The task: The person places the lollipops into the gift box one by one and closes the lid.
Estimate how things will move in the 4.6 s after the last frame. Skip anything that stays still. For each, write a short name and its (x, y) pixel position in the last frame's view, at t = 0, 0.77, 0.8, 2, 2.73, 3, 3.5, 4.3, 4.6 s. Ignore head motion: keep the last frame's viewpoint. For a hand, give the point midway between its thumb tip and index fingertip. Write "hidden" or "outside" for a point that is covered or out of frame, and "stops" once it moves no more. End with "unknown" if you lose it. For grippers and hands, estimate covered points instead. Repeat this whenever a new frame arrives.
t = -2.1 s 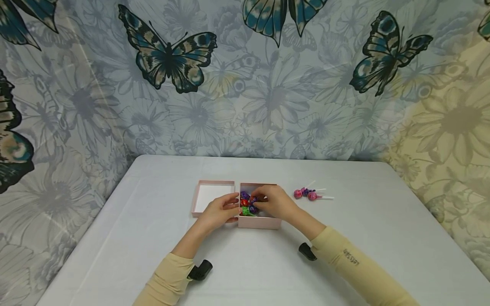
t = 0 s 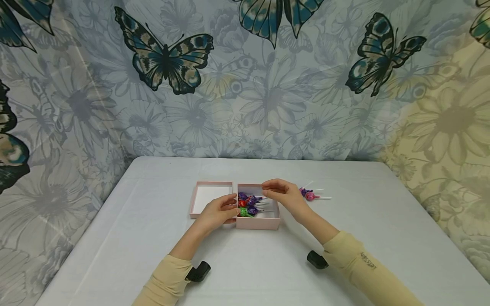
pink lollipop: (311, 196) hidden hidden (311, 195) (311, 196) (311, 196) (306, 194) (293, 186) (287, 184)
right hand: (270, 189) (296, 191) (298, 191) (319, 196) (318, 197) (318, 197) (314, 196) (301, 187) (295, 185)

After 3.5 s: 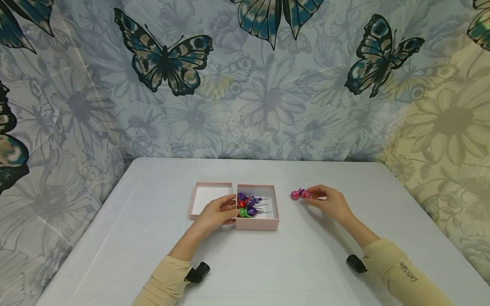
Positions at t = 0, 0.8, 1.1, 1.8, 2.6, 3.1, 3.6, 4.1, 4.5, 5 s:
pink lollipop: (305, 195) (292, 187) (286, 185) (268, 186) (249, 208) (247, 211) (247, 212) stops
right hand: (314, 196) (300, 188) (294, 186) (275, 188) (255, 210) (254, 214) (253, 215) (254, 215) (255, 215) (255, 211)

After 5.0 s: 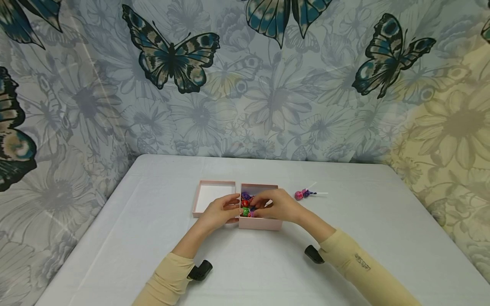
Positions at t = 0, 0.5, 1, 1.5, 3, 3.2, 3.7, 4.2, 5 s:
pink lollipop: (299, 196) (299, 196) hidden hidden (305, 196) (304, 196) (297, 193) (292, 186) (266, 183)
right hand: (259, 211) (268, 198) (281, 191) (295, 185) (310, 197) (310, 197) (303, 194) (298, 185) (271, 182)

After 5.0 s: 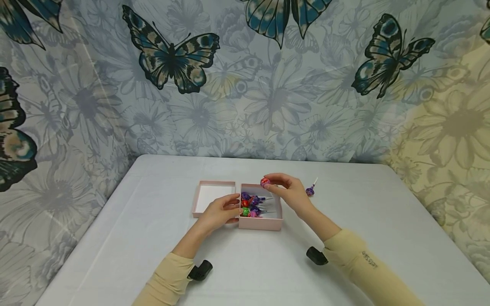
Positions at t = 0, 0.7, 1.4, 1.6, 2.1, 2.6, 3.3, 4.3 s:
pink lollipop: (266, 183) (254, 193) stops
right hand: (271, 182) (259, 194) (257, 194) (257, 193) (257, 194) (260, 193) (277, 185) (311, 185)

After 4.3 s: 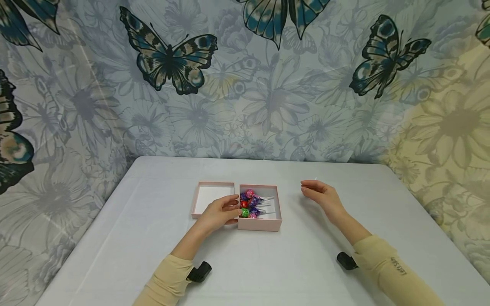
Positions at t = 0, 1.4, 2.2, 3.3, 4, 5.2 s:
purple lollipop: hidden (305, 191) (290, 180) (252, 205) (258, 210) (258, 210)
left hand: (247, 204) (247, 204) (247, 204) (247, 203) (247, 204) (240, 189)
right hand: (309, 186) (312, 192) (298, 181) (257, 208) (281, 189) (290, 180)

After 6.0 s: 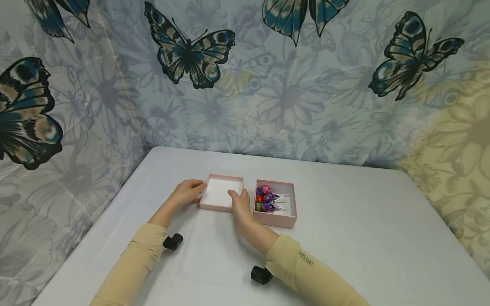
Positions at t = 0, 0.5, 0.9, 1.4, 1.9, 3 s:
pink gift box lid: (222, 193) (218, 190) (233, 194) (256, 203) (278, 221) (279, 194)
left hand: (211, 183) (207, 183) (218, 191) (240, 201) (255, 220) (267, 189)
right hand: (244, 190) (242, 192) (260, 197) (295, 202) (306, 215) (305, 195)

